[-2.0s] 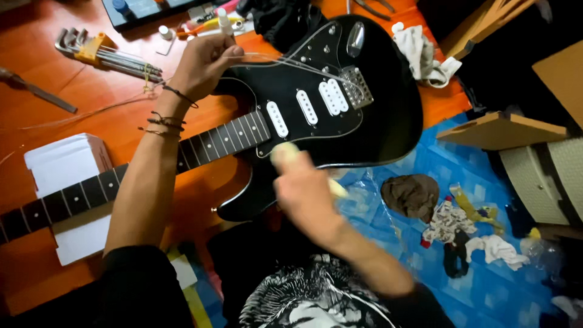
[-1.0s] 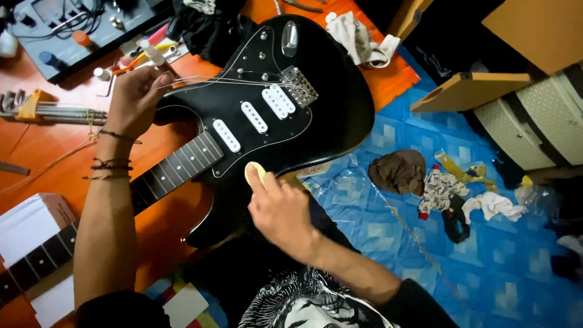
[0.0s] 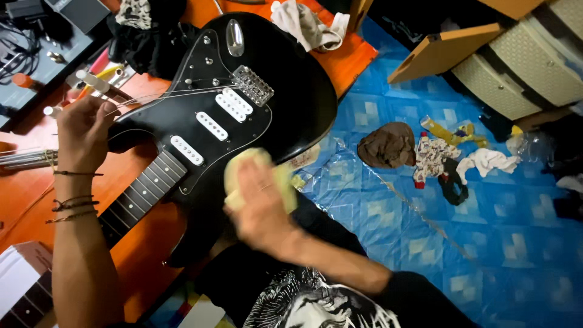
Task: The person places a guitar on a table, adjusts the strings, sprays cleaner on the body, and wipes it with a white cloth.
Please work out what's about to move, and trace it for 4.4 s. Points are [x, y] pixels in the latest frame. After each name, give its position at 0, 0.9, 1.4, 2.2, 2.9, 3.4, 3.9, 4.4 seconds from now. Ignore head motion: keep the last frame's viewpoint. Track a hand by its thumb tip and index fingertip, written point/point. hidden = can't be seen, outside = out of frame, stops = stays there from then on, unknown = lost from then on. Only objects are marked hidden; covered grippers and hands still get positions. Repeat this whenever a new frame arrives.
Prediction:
yellow polishing cloth: [255, 178] [311, 131] [289, 150] [226, 196] [274, 149] [318, 109] [288, 139] [286, 129]
right hand: [240, 196]/[255, 159] [296, 156]/[296, 129] [273, 173]/[266, 148] [235, 206]/[227, 180] [262, 174]/[257, 149] [305, 130]/[305, 105] [282, 116]/[285, 83] [280, 117]/[294, 85]

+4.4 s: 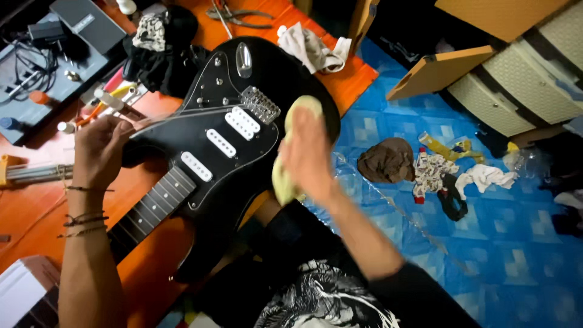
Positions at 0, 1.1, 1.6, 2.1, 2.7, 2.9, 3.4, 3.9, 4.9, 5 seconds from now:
yellow polishing cloth: [291, 149] [294, 141] [303, 136] [307, 152] [288, 167] [298, 152] [307, 154] [305, 146] [299, 138] [279, 154]
right hand: [286, 137]/[300, 107] [283, 133]/[291, 99] [293, 125]/[308, 93] [305, 137]/[327, 108] [277, 184]/[299, 146] [283, 161]/[303, 126] [291, 168]/[303, 137] [287, 165]/[299, 133] [290, 141]/[299, 112] [280, 151]/[282, 121]

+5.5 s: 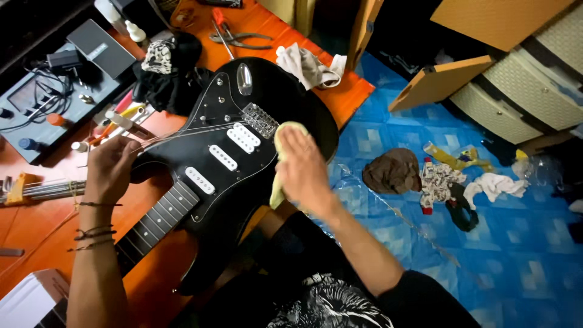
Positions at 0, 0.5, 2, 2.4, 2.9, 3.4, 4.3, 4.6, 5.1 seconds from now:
yellow polishing cloth: [284, 157] [295, 134] [270, 107] [264, 107] [261, 99] [261, 96] [262, 73] [262, 72] [240, 59]
left hand: [135, 141]/[135, 157] [138, 143]/[136, 160] [142, 144]/[146, 154] [146, 145]/[148, 153] [142, 142]/[146, 149] [143, 142]/[147, 151] [145, 141]/[147, 151] [148, 142]/[149, 152] [143, 140]/[147, 150]
right hand: [279, 153]/[281, 124] [279, 104]/[267, 91] [254, 100]/[254, 104] [248, 101]/[257, 108] [244, 84]/[248, 89] [241, 80]/[235, 80] [262, 88]/[248, 74] [254, 74]/[245, 62] [246, 71]/[235, 60]

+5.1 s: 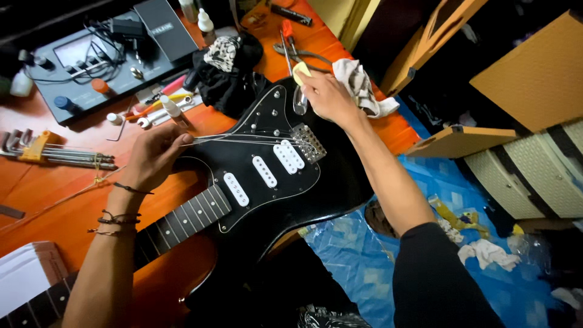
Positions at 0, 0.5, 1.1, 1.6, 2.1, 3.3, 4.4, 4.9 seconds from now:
yellow polishing cloth: [303, 77] [297, 92] [257, 121] [253, 118] [237, 123] [193, 133] [201, 153] [190, 152]
bunch of loose guitar strings: [193, 140] [197, 149] [198, 171] [200, 174] [200, 180] [191, 190] stops
left hand: [192, 133]/[191, 143] [192, 145]/[192, 156] [195, 166]/[192, 178] [197, 170]/[196, 179] [196, 180]/[198, 182] [188, 193]/[186, 201] stops
right hand: [306, 89]/[297, 75] [285, 83]/[277, 79] [263, 115]/[244, 121] [263, 118]/[239, 130] [250, 126]/[225, 140] [209, 131]/[177, 148] [219, 153]/[192, 166] [221, 158]/[188, 166]

